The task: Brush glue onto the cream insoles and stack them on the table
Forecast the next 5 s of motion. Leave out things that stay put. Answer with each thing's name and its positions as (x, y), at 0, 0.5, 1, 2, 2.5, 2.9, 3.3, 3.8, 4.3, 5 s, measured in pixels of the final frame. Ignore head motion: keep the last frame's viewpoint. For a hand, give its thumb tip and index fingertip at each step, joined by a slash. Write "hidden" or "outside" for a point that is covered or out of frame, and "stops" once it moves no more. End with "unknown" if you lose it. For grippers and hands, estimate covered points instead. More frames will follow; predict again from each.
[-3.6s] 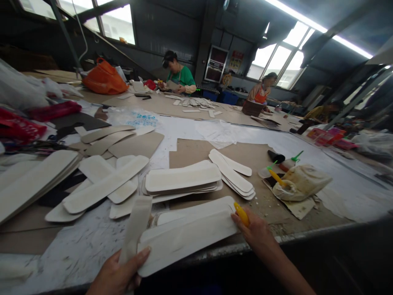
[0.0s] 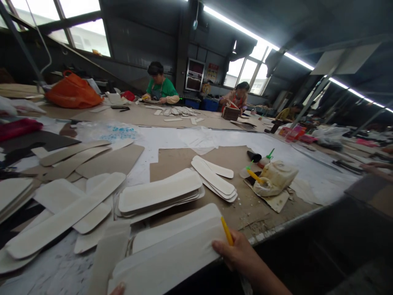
yellow-handled glue brush: (228, 234) (254, 214) (243, 214) (219, 215) (192, 266) (192, 251) (211, 229) (160, 247) (209, 241) (150, 237)
bundle of cream fabric strips: hidden hidden (111, 251) (113, 250) (111, 252) (110, 253) (108, 254) (111, 279) outside outside
cream insole: (169, 262) (206, 192) (162, 190) stops
single cream fabric strip: hidden hidden hidden hidden hidden hidden hidden (134, 250) (194, 235) (185, 253)
right hand: (213, 242)/(217, 245) (237, 194)/(241, 206) unknown

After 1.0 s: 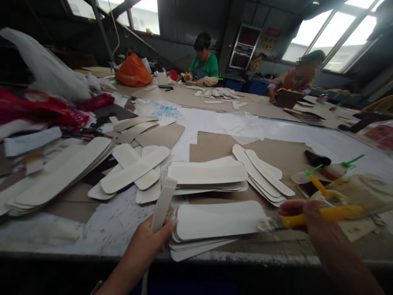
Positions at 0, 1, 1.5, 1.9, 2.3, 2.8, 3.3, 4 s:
yellow-handled glue brush: (307, 231) (272, 221) (235, 261) (237, 247) (264, 234) (208, 231) (263, 248) (191, 213)
bundle of cream fabric strips: (161, 213) (162, 212) (161, 214) (160, 214) (159, 214) (166, 240) (207, 278) (179, 285)
single cream fabric strip: hidden hidden hidden hidden hidden (184, 223) (243, 232) (226, 243)
left hand: (177, 219)/(168, 229) (177, 223)/(168, 228) (179, 226)/(168, 231) (177, 226)/(168, 232) (176, 226)/(166, 232) (181, 248)/(187, 261) outside (162, 264)/(175, 261)

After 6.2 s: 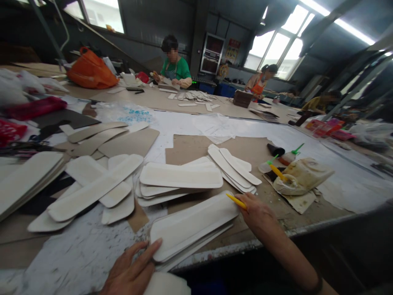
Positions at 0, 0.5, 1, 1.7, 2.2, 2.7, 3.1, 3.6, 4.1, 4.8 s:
yellow-handled glue brush: (238, 202) (227, 216) (238, 201) (247, 211) (253, 227) (259, 245) (268, 250) (267, 243) (266, 247) (276, 234)
bundle of cream fabric strips: (167, 285) outside outside outside (96, 274) (102, 280) (121, 281) (121, 275) (120, 264) (123, 253)
cream insole: (194, 225) (191, 226) (188, 229) (194, 228) (193, 245) (194, 252) (201, 259) (207, 248) (199, 249) (208, 242)
single cream fabric strip: (194, 225) (191, 227) (187, 231) (192, 230) (189, 251) (193, 258) (202, 267) (207, 255) (201, 254) (211, 247)
left hand: (152, 276)/(155, 270) (127, 293)/(148, 281) outside/(148, 276) (127, 293)/(144, 282) (127, 269)/(129, 256) (132, 272)/(141, 258) (144, 272)/(156, 254) (150, 269)/(154, 260) (150, 267)/(148, 269) (155, 251)/(154, 258)
right hand: (242, 205)/(234, 200) (237, 212)/(228, 202) (231, 204)/(229, 209) (227, 208)/(240, 218) unknown

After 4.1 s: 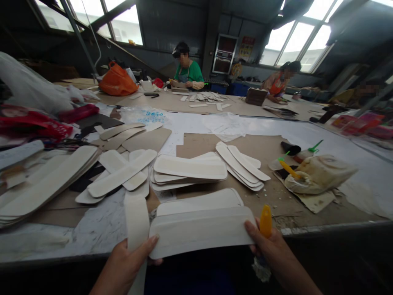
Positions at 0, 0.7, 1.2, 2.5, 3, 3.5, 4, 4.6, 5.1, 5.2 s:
yellow-handled glue brush: (265, 234) (276, 222) (283, 192) (243, 200) (216, 236) (207, 221) (241, 208) (184, 222) (238, 204) (218, 209)
bundle of cream fabric strips: (138, 229) (140, 220) (140, 216) (149, 224) (148, 225) (147, 225) (141, 222) (149, 229) (124, 248) (131, 232)
cream insole: (203, 232) (211, 226) (244, 166) stops
cream insole: (200, 201) (200, 201) (198, 214) (195, 220) (195, 218) (194, 217) (194, 214) stops
single cream fabric strip: (203, 233) (211, 226) hidden hidden hidden hidden hidden hidden hidden hidden
single cream fabric strip: hidden hidden hidden hidden hidden hidden hidden (167, 214) (228, 224) (211, 227)
left hand: (160, 236)/(159, 238) (163, 220)/(163, 229) (164, 217)/(157, 222) (164, 231)/(161, 248) unknown
right hand: (245, 222)/(247, 236) (258, 215)/(259, 229) (268, 180)/(271, 186) (226, 199)/(233, 200) (208, 225)/(203, 220) (197, 217)/(197, 220) (225, 201)/(226, 201) (158, 232)/(169, 237) (215, 211)/(220, 217) (205, 219)/(214, 227)

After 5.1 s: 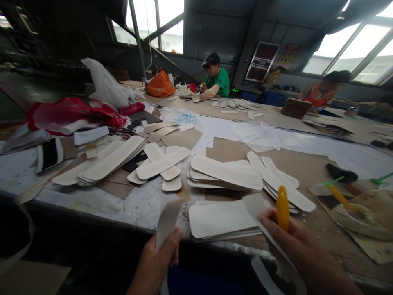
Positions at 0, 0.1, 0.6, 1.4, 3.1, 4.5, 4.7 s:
yellow-handled glue brush: (283, 220) (257, 219) (203, 207) (225, 219) (285, 213) (304, 248) (299, 247)
bundle of cream fabric strips: (166, 228) (172, 216) (181, 212) (184, 205) hidden (175, 221) (174, 222)
cream insole: (228, 218) (228, 218) (228, 218) (227, 220) (223, 229) (228, 241) (232, 236)
single cream fabric strip: (270, 238) (248, 235) (223, 226) (221, 224) (225, 228) (230, 242) (233, 237)
left hand: (186, 230)/(184, 238) (187, 222)/(184, 229) (193, 219)/(190, 225) (197, 214)/(190, 225) unknown
right hand: (256, 220)/(258, 228) (243, 225)/(250, 236) (206, 220)/(214, 222) (231, 229)/(234, 228) (274, 212)/(277, 224) (279, 233)/(275, 245) (276, 232)/(276, 249)

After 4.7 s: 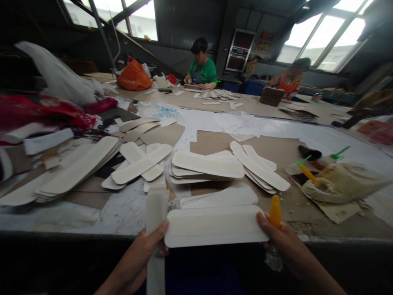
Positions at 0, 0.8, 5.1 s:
yellow-handled glue brush: (275, 224) (275, 223) (320, 177)
bundle of cream fabric strips: (156, 225) (161, 215) hidden
cream insole: (217, 226) (218, 223) (254, 169)
left hand: (171, 221)/(169, 236) (179, 218)/(174, 227) unknown
right hand: (255, 214)/(257, 229) (254, 215)/(258, 231) (330, 193)/(319, 189)

